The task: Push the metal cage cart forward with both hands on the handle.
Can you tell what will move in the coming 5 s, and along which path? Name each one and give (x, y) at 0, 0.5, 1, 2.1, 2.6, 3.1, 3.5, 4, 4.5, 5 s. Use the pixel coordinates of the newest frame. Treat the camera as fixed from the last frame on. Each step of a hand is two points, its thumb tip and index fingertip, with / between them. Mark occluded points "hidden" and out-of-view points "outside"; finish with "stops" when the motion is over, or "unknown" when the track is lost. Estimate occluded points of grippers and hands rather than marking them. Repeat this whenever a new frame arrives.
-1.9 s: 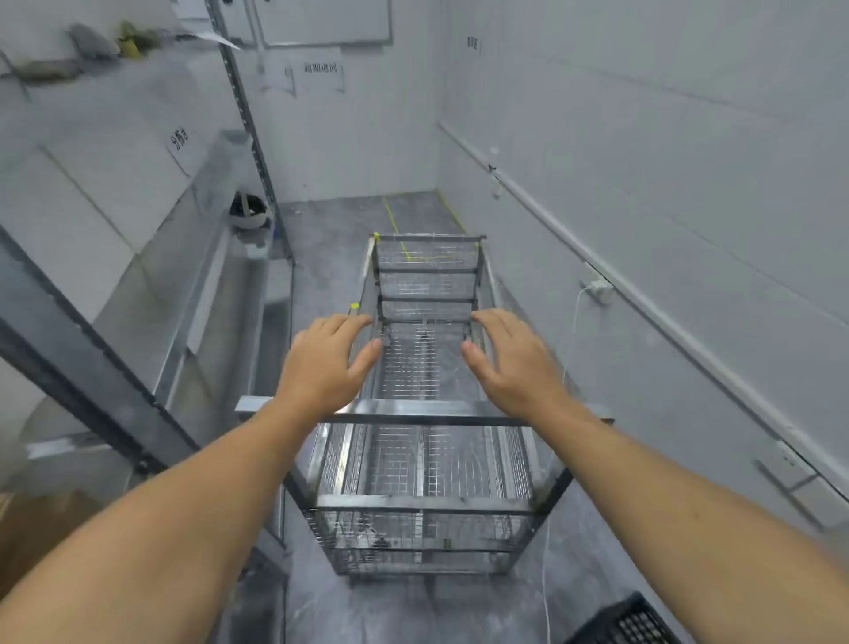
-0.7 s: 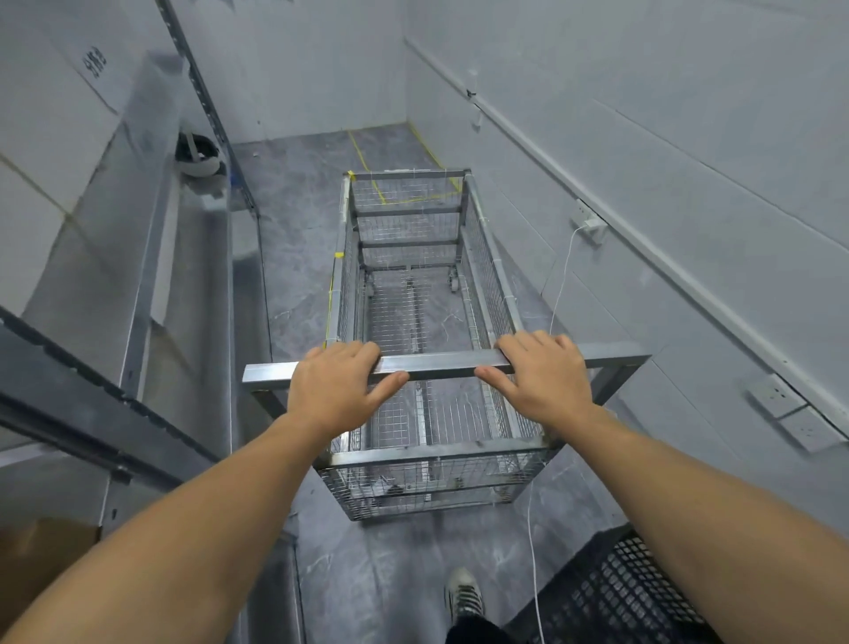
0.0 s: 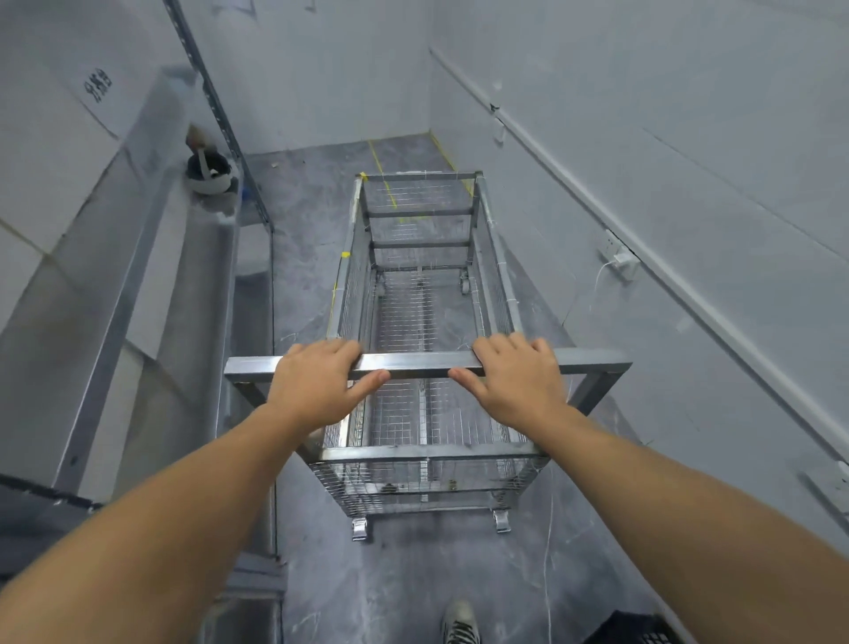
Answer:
metal wire cage cart: (422, 348) (421, 261) (398, 188) (405, 86) (402, 61) (412, 42) (415, 35) (408, 25) (398, 17) (399, 12)
left hand: (385, 369)/(352, 371) (397, 281)/(368, 284) (389, 205)/(366, 210) (397, 100)/(380, 106) (396, 71)/(382, 78) (399, 55)/(386, 61) (403, 47)/(391, 53) (397, 38)/(386, 42) (392, 27)/(381, 33) (393, 26)/(382, 29)
right hand: (453, 366)/(481, 357) (452, 278)/(475, 280) (435, 204)/(456, 211) (428, 98)/(443, 109) (423, 74)/(436, 82) (423, 56)/(436, 64) (427, 48)/(437, 55) (419, 34)/(429, 43) (412, 26)/(422, 33) (413, 25)/(423, 29)

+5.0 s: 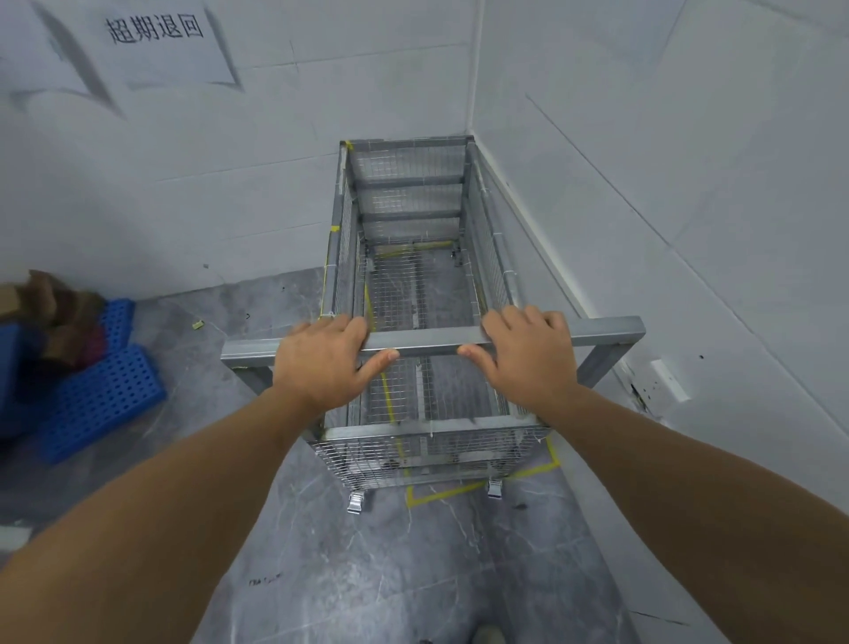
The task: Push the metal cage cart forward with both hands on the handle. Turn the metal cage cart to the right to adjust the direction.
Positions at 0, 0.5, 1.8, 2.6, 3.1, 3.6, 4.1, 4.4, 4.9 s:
metal wire cage cart: (417, 319) (450, 322) (409, 330) (417, 326) (409, 329) (415, 330) (414, 335) (387, 337) (340, 336)
left hand: (393, 350)/(355, 349) (405, 347)/(362, 345) (386, 349)/(346, 349) (385, 347)/(347, 350) (384, 348)/(346, 352) (383, 349)/(348, 346) (381, 352)/(345, 347) (362, 359)/(334, 348) (304, 354)/(287, 343)
right hand: (465, 340)/(496, 332) (474, 337)/(500, 328) (455, 342)/(487, 334) (457, 341)/(483, 334) (457, 341)/(485, 336) (457, 342)/(488, 337) (455, 345)/(485, 336) (425, 350)/(458, 338) (336, 357)/(372, 342)

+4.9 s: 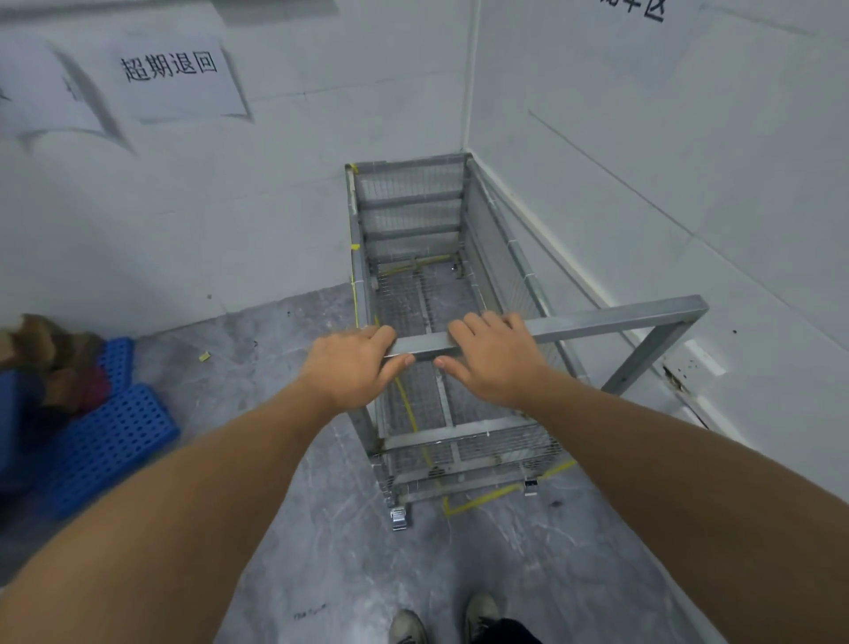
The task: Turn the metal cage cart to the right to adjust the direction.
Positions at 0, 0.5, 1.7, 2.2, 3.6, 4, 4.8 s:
metal wire cage cart: (438, 335) (456, 331) (454, 331) (429, 329) (354, 279) (348, 258) (385, 261)
left hand: (410, 353)/(384, 347) (410, 356)/(380, 349) (409, 353)/(380, 352) (410, 353)/(384, 351) (366, 359)/(403, 334) (372, 347)/(395, 329) (420, 346)/(454, 334)
right hand: (440, 353)/(462, 339) (428, 349)/(453, 337) (428, 349)/(452, 338) (429, 349)/(454, 338) (453, 329)/(513, 332) (467, 322)/(526, 335) (513, 315)/(572, 325)

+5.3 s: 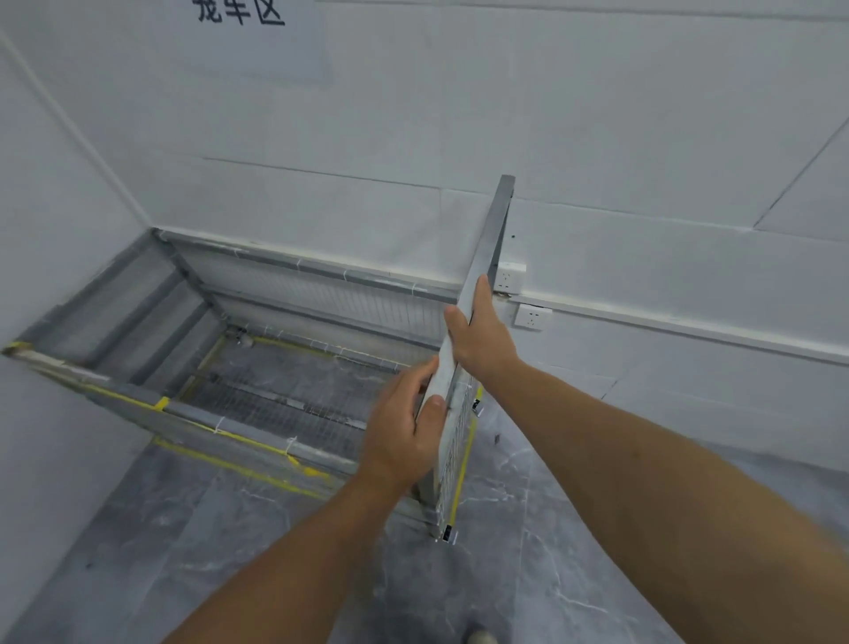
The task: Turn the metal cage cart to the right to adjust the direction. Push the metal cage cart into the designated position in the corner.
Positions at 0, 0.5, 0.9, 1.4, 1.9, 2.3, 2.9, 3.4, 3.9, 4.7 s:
metal wire cage cart: (302, 380) (319, 345) (309, 353) (351, 345) (428, 334) (429, 313) (455, 289) (439, 268) (447, 263) (478, 275)
left hand: (436, 390)/(440, 354) (437, 351)/(436, 321) (446, 356)/(443, 324) (451, 322)/(445, 314) (473, 304)/(441, 290) (477, 285)/(454, 283) (477, 274)/(425, 307) (461, 277)/(404, 285) (460, 277)/(409, 293) (469, 294)/(431, 298)
right hand: (449, 303)/(483, 273) (448, 274)/(476, 249) (447, 277)/(479, 248) (453, 268)/(463, 248) (474, 264)/(456, 242) (476, 255)/(448, 234) (474, 250)/(459, 241) (460, 254)/(443, 240) (463, 249)/(450, 239) (474, 238)/(454, 232)

